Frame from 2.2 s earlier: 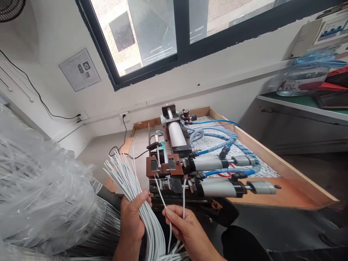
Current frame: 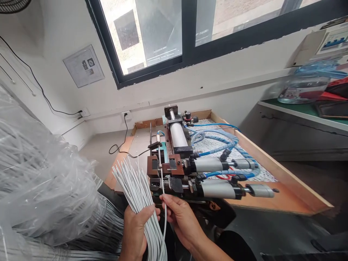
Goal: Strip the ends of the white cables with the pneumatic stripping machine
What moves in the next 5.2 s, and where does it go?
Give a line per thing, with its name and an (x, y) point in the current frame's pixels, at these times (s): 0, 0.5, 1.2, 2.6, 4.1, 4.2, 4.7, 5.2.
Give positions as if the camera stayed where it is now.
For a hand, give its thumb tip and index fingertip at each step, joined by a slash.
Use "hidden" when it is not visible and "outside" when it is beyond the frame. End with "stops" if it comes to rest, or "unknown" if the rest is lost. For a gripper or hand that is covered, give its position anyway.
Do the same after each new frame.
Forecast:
small bunch of stripped white cables: (170, 235) (165, 204) (172, 200) (180, 214) (177, 209) (177, 208) (173, 205) (181, 214)
right hand: (164, 195)/(160, 199) (159, 199)/(158, 209) (162, 191)/(163, 198) (164, 201)/(163, 208) (162, 197)/(162, 203) (163, 195)/(164, 202) (162, 192)/(161, 198) (164, 203)/(162, 212)

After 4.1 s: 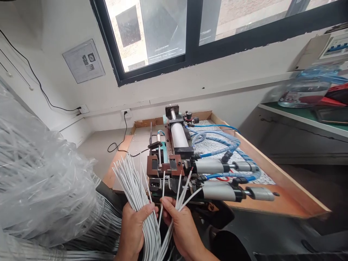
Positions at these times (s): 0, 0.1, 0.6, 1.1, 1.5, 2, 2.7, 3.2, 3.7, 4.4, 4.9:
bundle of white cables: (141, 207) (142, 206) (142, 204) (142, 211) (143, 211) (141, 206) (140, 205) (138, 205) (136, 196) (136, 197) (138, 202)
small bunch of stripped white cables: (177, 210) (177, 209) (173, 206) (181, 215) (173, 212) (178, 208) (180, 211) (172, 215) (179, 207) (179, 208) (171, 260)
left hand: (153, 203)/(152, 201) (153, 202)/(151, 199) (155, 202)/(152, 200) (153, 207)/(152, 206) (156, 211)/(153, 209) (152, 203)/(149, 199) (151, 202)/(149, 200) (151, 202)/(149, 198) (147, 191)/(143, 188) (147, 191)/(143, 189) (149, 198)/(146, 196)
right hand: (162, 198)/(161, 204) (163, 196)/(164, 202) (162, 192)/(161, 199) (164, 204)/(162, 213) (158, 203)/(158, 211) (164, 195)/(163, 202) (164, 200)/(163, 209) (155, 212)/(154, 212) (163, 196)/(163, 199) (162, 199)/(161, 202) (179, 249)/(185, 232)

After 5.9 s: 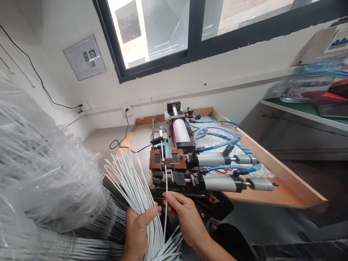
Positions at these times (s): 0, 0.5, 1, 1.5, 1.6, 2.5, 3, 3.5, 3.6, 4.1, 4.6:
bundle of white cables: (145, 209) (144, 203) (147, 212) (146, 211) (148, 215) (151, 224) (149, 223) (148, 218) (148, 219) stops
small bunch of stripped white cables: (172, 245) (172, 245) (178, 208) (177, 209) (174, 210) (182, 219) (187, 213) (175, 203) (177, 207) (184, 205) (182, 207)
left hand: (157, 207)/(155, 203) (154, 198)/(152, 198) (160, 212)/(158, 208) (155, 209)/(157, 218) (158, 214)/(158, 218) (162, 225)/(159, 220) (159, 221)/(155, 216) (158, 215)/(155, 209) stops
right hand: (166, 195)/(162, 201) (166, 184)/(163, 187) (166, 195)/(161, 201) (165, 187)/(160, 192) (163, 188)/(159, 196) (166, 203)/(163, 212) (168, 199)/(167, 211) (161, 196)/(159, 203) (162, 196)/(162, 203) (170, 193)/(169, 202) (165, 199)/(162, 206)

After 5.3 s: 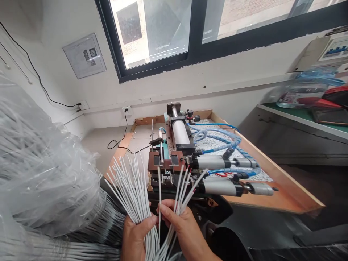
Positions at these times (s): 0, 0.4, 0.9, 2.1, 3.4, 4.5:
bundle of white cables: (142, 220) (139, 208) (145, 221) (142, 226) (140, 222) (138, 213)
small bunch of stripped white cables: (177, 213) (181, 203) (175, 203) (183, 217) (171, 227) hidden
left hand: (153, 217)/(150, 206) (150, 206)/(148, 202) (158, 225)/(156, 221) (154, 224)/(152, 219) (152, 221)/(150, 221) (147, 207)/(144, 206)
right hand: (161, 204)/(160, 208) (166, 192)/(166, 200) (163, 191)/(158, 196) (165, 207)/(164, 219) (169, 234)/(170, 240) (171, 209)/(173, 222)

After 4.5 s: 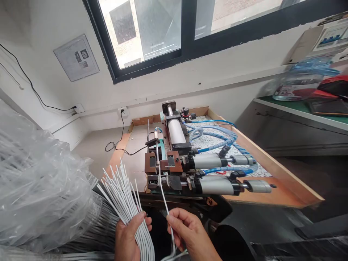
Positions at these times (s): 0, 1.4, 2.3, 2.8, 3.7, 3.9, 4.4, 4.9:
bundle of white cables: (134, 219) (137, 200) (138, 202) (140, 222) (143, 233) (140, 232) (139, 230) (142, 220)
small bunch of stripped white cables: hidden hidden (178, 204) (172, 212) (171, 216) (181, 223) (181, 221) (168, 254)
left hand: (143, 212)/(141, 211) (147, 192)/(143, 188) (149, 195)/(147, 193) (154, 220)/(149, 212) (159, 233)/(156, 224) (153, 226)/(150, 221) (151, 224)/(147, 220) (152, 214)/(151, 212)
right hand: (167, 214)/(169, 227) (163, 197)/(159, 207) (162, 199)/(163, 210) (160, 196)/(155, 203) (158, 202)/(157, 212) (165, 210)/(163, 216) (166, 204)/(164, 211) (165, 223)/(162, 211)

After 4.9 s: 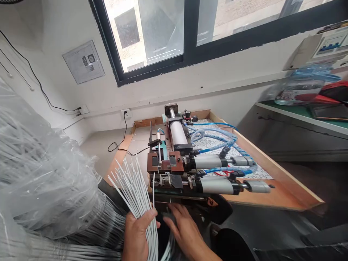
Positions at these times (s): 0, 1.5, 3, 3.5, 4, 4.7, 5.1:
bundle of white cables: (144, 215) (146, 217) (146, 212) (145, 212) (145, 209) (142, 205) (147, 214)
small bunch of stripped white cables: (169, 249) (182, 212) (179, 205) (180, 207) (178, 201) (175, 203) (172, 203)
left hand: (154, 209)/(152, 208) (156, 212)/(155, 210) (157, 207)/(155, 206) (155, 209)/(154, 209) (158, 207)/(156, 205) (151, 200)/(152, 199) (156, 209)/(157, 209)
right hand: (166, 220)/(163, 208) (166, 201)/(165, 211) (165, 195)/(164, 203) (165, 196)/(165, 207) (163, 191)/(164, 202) (163, 189)/(163, 197) (158, 194)/(156, 202)

